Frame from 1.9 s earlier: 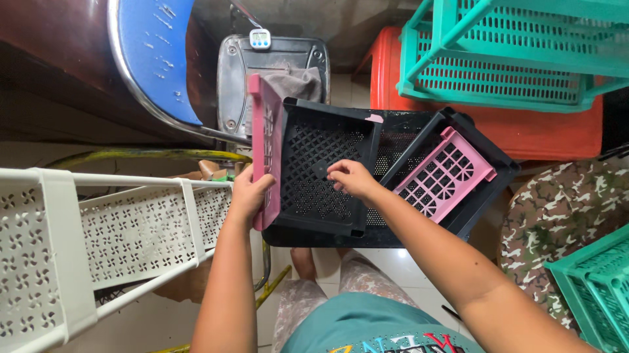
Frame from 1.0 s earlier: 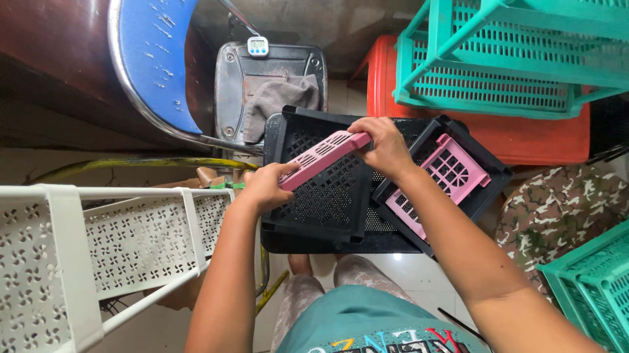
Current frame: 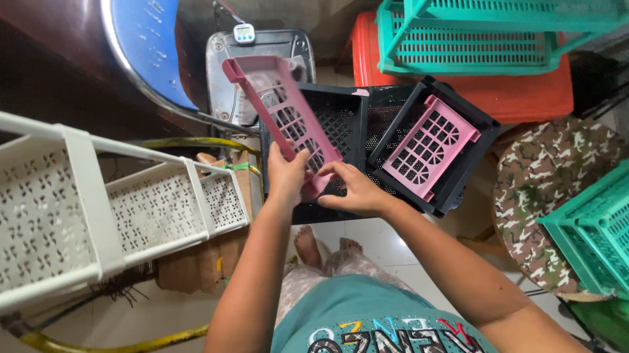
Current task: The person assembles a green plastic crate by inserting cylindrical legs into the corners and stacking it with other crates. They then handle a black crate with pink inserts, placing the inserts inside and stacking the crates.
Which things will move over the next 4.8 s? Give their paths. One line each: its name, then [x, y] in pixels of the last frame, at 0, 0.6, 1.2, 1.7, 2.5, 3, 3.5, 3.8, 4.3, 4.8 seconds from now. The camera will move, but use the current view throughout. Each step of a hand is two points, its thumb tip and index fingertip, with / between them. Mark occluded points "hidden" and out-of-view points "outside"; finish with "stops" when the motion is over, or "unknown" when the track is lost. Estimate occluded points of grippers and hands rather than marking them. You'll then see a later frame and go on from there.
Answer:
pink lattice panel: [286, 123] [311, 173] [300, 187] [301, 190] [300, 192] [306, 194] [310, 190] [307, 189] [306, 190] [331, 195]
left hand: [306, 150]/[294, 141] [299, 189]/[305, 185] [221, 197]/[222, 186] [252, 175]/[243, 168] [254, 179]/[248, 175] [252, 180]/[248, 177] [246, 182]/[247, 171] [249, 181]/[248, 172] [239, 187]/[250, 173] [265, 199]/[266, 190]
right hand: [324, 200]/[323, 173] [362, 194]/[358, 181] [349, 200]/[345, 186] [351, 202]/[346, 188] [362, 156]/[364, 179] [362, 211]/[359, 195] [378, 173]/[378, 177] [375, 156]/[377, 175] [324, 148]/[330, 169] [238, 164]/[250, 185]

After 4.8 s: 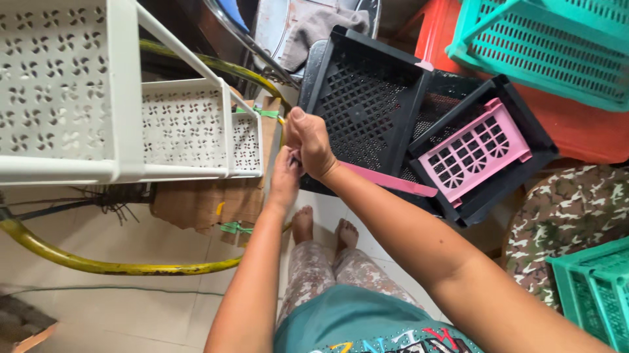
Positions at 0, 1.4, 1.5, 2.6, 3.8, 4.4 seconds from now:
pink lattice panel: [366, 176] [378, 171] stops
pink lattice panel: [474, 152] [472, 154] [470, 154] [502, 132] [405, 45] [400, 48]
left hand: [299, 159]/[303, 150] [487, 137]/[488, 135] [476, 141]/[476, 140] [461, 119]/[451, 110] [364, 12]/[366, 10] [360, 28]/[356, 24]
right hand: [302, 109]/[303, 137] [463, 182]/[464, 178] [460, 182]/[464, 181] [510, 166]/[523, 167] [449, 55]/[449, 43] [439, 60]/[441, 48]

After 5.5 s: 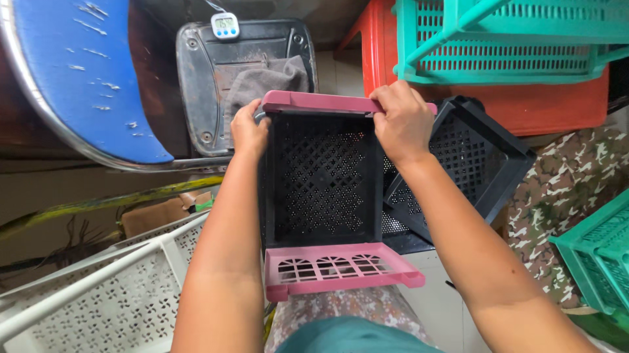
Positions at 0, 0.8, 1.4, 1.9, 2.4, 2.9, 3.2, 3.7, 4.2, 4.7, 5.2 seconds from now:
pink lattice panel: [329, 104] [332, 111] [332, 114] [330, 114] [365, 121] [347, 131] stops
black perforated plastic tray: [460, 167] [460, 167] [460, 167] [460, 167] [460, 167] [446, 172] [435, 163] [440, 161] [494, 178] [599, 186] outside
left hand: [267, 119]/[258, 99] [264, 110]/[266, 101] [266, 114]/[273, 105] [281, 139]/[247, 85] [393, 177]/[369, 117] [504, 212]/[516, 164] [495, 213]/[501, 173] [477, 219]/[476, 183] [476, 260]/[479, 221] [411, 296]/[421, 255] [404, 289]/[411, 247]
right hand: [379, 111]/[375, 101] [375, 113]/[369, 105] [372, 118]/[369, 108] [370, 126]/[365, 95] [448, 155]/[466, 133] [478, 198]/[503, 191] [454, 212]/[471, 210] [475, 215]/[479, 220] [533, 261]/[522, 255] [544, 293]/[495, 270] outside/[554, 311]

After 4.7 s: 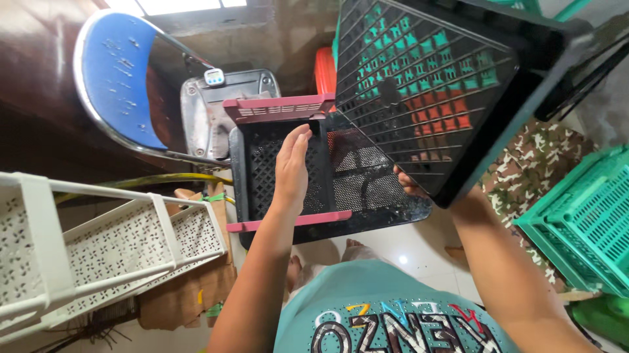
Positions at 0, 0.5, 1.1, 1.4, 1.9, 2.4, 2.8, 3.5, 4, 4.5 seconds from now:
pink lattice panel: [297, 221] [297, 221] [297, 221] [297, 221] [297, 221] hidden hidden [276, 223] stops
black perforated plastic tray: [432, 93] [428, 86] [307, 131] [300, 157] [298, 159] [304, 141] [297, 139] [304, 133] [293, 132] [294, 130]
left hand: [302, 137]/[312, 125] [298, 134]/[307, 123] [260, 169]/[252, 143] [248, 197]/[242, 172] [200, 149]/[217, 146] [213, 205]/[233, 202] [215, 199]/[226, 196] [196, 215]/[229, 200] [209, 213]/[228, 201] [215, 212]/[229, 204]
right hand: [418, 160]/[400, 169] [438, 139]/[400, 145] [376, 156]/[379, 147] [385, 99]/[375, 105] [337, 107]/[338, 103] [339, 98]/[344, 91] [327, 126]/[334, 111] [349, 141]/[356, 127] [337, 143]/[343, 132] [339, 143]/[347, 131]

